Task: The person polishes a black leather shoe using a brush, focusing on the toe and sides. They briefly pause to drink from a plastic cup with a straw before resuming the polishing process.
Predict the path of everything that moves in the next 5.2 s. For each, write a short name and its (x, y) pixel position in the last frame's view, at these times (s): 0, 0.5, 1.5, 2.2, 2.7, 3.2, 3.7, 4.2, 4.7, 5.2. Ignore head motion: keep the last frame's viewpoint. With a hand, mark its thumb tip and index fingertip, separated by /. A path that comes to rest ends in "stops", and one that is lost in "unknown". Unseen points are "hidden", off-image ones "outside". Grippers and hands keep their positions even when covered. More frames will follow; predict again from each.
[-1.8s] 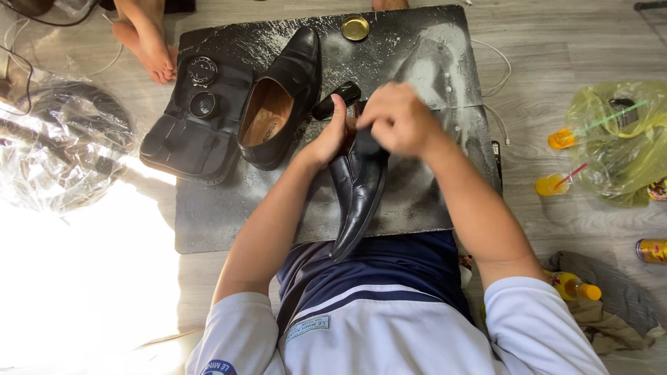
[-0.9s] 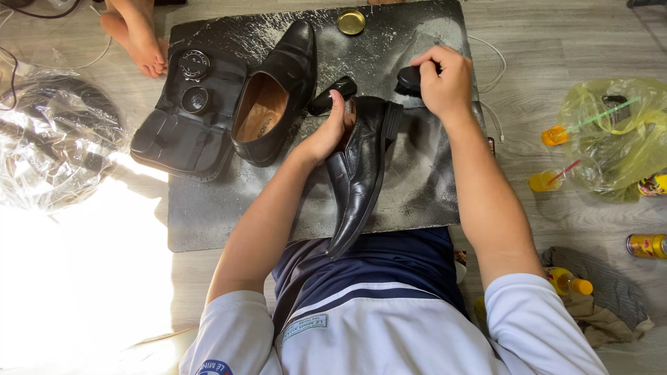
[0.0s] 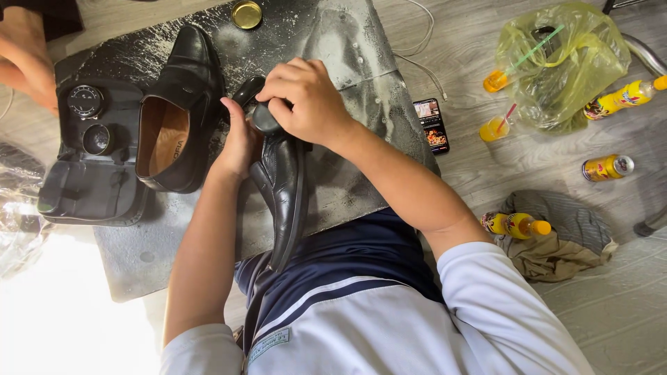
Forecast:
black oval shoe brush: (274, 112) (276, 123) (272, 155) (268, 119) (270, 136) (278, 167) (276, 157) (281, 118) (276, 152) (278, 129)
left hand: (226, 105)/(285, 125) (229, 106)/(292, 133) (227, 102)/(272, 137) (227, 102)/(282, 101) (227, 102)/(281, 135) (233, 108)/(279, 136) (225, 103)/(262, 146) (224, 102)/(276, 142) (225, 103)/(273, 142) (223, 99)/(265, 141)
right hand: (274, 96)/(263, 102) (270, 108)/(265, 117) (259, 138)/(250, 149) (263, 101)/(253, 105) (262, 116)/(253, 133) (266, 152)/(259, 163) (264, 141)/(256, 158) (275, 100)/(267, 114) (271, 136)/(264, 147) (270, 106)/(259, 123)

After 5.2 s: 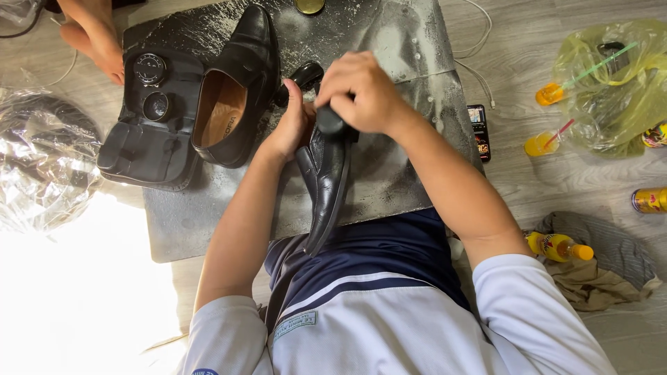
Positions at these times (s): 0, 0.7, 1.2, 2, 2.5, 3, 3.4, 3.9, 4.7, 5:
black oval shoe brush: (337, 115) (326, 108) (338, 99) (336, 97) (331, 128) (328, 150) (329, 150) (336, 154) (362, 67) (350, 91)
left hand: (287, 78)/(320, 125) (289, 80)/(318, 121) (291, 80)/(341, 124) (291, 80)/(314, 125) (293, 83)/(330, 126) (295, 88)/(331, 125) (291, 84)/(321, 131) (289, 82)/(323, 134) (292, 80)/(328, 130) (293, 81)/(321, 127)
right hand: (333, 91)/(319, 106) (329, 85)/(316, 97) (340, 77)/(325, 87) (343, 78)/(326, 86) (332, 112)/(324, 120) (321, 132)/(313, 144) (326, 131)/(311, 147) (330, 136)/(312, 157) (373, 42)/(355, 51) (352, 67)/(339, 80)

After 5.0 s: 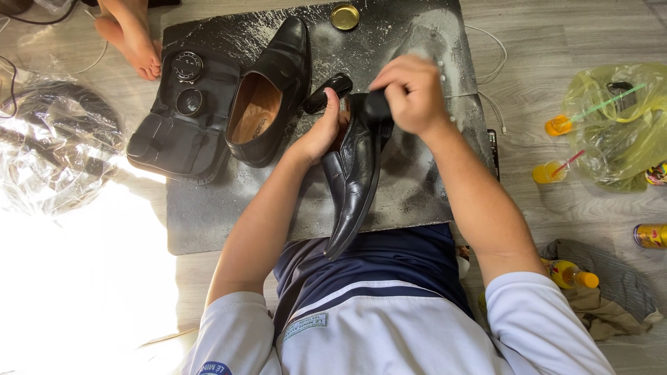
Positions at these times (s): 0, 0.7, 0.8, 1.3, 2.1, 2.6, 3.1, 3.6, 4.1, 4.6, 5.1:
black leather shoe: (355, 171) (350, 179) (353, 177) (352, 176) (348, 180) (355, 173) (352, 175) (353, 174) (353, 171) (352, 193) (353, 172)
black oval shoe brush: (385, 102) (357, 147) (361, 120) (365, 139) (363, 151) (372, 90) (373, 132) (365, 122) (376, 99) (347, 176) (376, 92)
left hand: (330, 87)/(350, 134) (333, 79)/(361, 132) (331, 88)/(365, 120) (328, 88)/(348, 134) (326, 89)/(353, 133) (327, 87)/(361, 136) (326, 86)/(340, 130) (329, 87)/(352, 134) (331, 86)/(352, 134) (328, 91)/(348, 134) (332, 87)/(365, 135)
right hand: (389, 79)/(375, 91) (353, 129)/(338, 141) (360, 101)/(350, 108) (355, 117)/(345, 132) (360, 129)/(347, 148) (382, 68)/(366, 79) (369, 113)/(362, 125) (367, 104)/(353, 115) (388, 79)/(363, 84) (333, 156)/(321, 174) (385, 75)/(356, 69)

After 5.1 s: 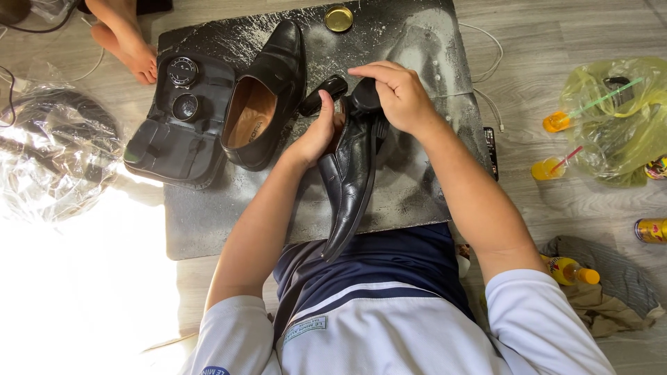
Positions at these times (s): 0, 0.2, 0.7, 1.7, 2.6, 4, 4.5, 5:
black leather shoe: (350, 175) (349, 175) (351, 173) (351, 176) (350, 176) (352, 154) stops
black oval shoe brush: (371, 95) (363, 114) (359, 110) (373, 92) (376, 97) (395, 73) (401, 66) (353, 103)
left hand: (327, 91)/(362, 138) (330, 87)/(364, 140) (325, 89)/(373, 110) (325, 90)/(354, 139) (323, 91)/(349, 139) (299, 118)/(357, 120) (302, 97)/(354, 103) (300, 83)/(355, 95)
right hand: (380, 78)/(351, 72) (367, 96)/(337, 88) (355, 93)/(342, 83) (365, 75)/(372, 82) (363, 84)/(363, 83) (395, 49)/(383, 49) (413, 34)/(395, 38) (341, 126)/(335, 100)

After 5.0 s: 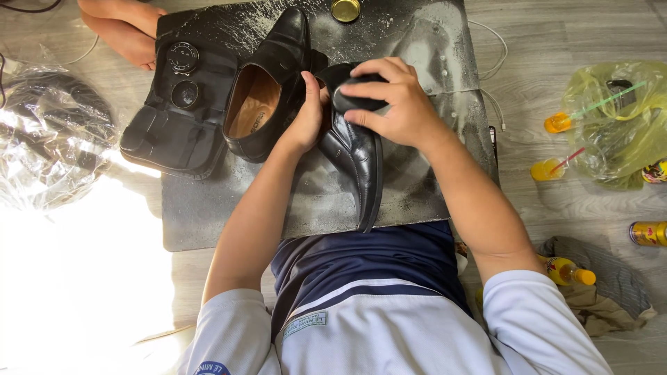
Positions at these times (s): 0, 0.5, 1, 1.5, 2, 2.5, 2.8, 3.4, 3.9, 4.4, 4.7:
black oval shoe brush: (361, 95) (370, 120) (371, 133) (369, 109) (363, 99) (378, 131) (375, 102) (379, 101) (422, 91) (423, 108) (423, 108)
left hand: (307, 73)/(361, 87) (312, 75)/(363, 89) (303, 77)/(360, 107) (316, 79)/(364, 99) (324, 71)/(367, 81) (320, 80)/(353, 87) (318, 78)/(360, 85) (317, 77)/(361, 89) (313, 81)/(358, 101) stops
right hand: (347, 118)/(342, 91) (354, 113)/(359, 116) (350, 140)/(356, 138) (346, 103)/(355, 106) (353, 84)/(357, 84) (361, 125)/(367, 125) (366, 79)/(363, 81) (368, 123)/(386, 99) (403, 93)/(432, 78) (611, 157)/(646, 134) (562, 173)/(630, 144)

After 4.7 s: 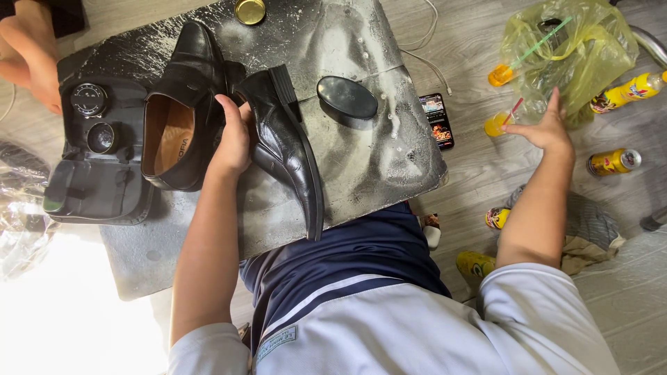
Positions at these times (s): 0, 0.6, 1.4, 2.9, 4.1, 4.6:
plastic cup with red straw: (503, 123) (527, 121) (500, 235) (403, 266) (364, 276) (379, 267)
right hand: (504, 130)/(561, 86) (525, 127)/(571, 83) (521, 324)/(540, 224) (443, 312)/(433, 291) (371, 354)/(379, 255) (363, 347)/(395, 258)

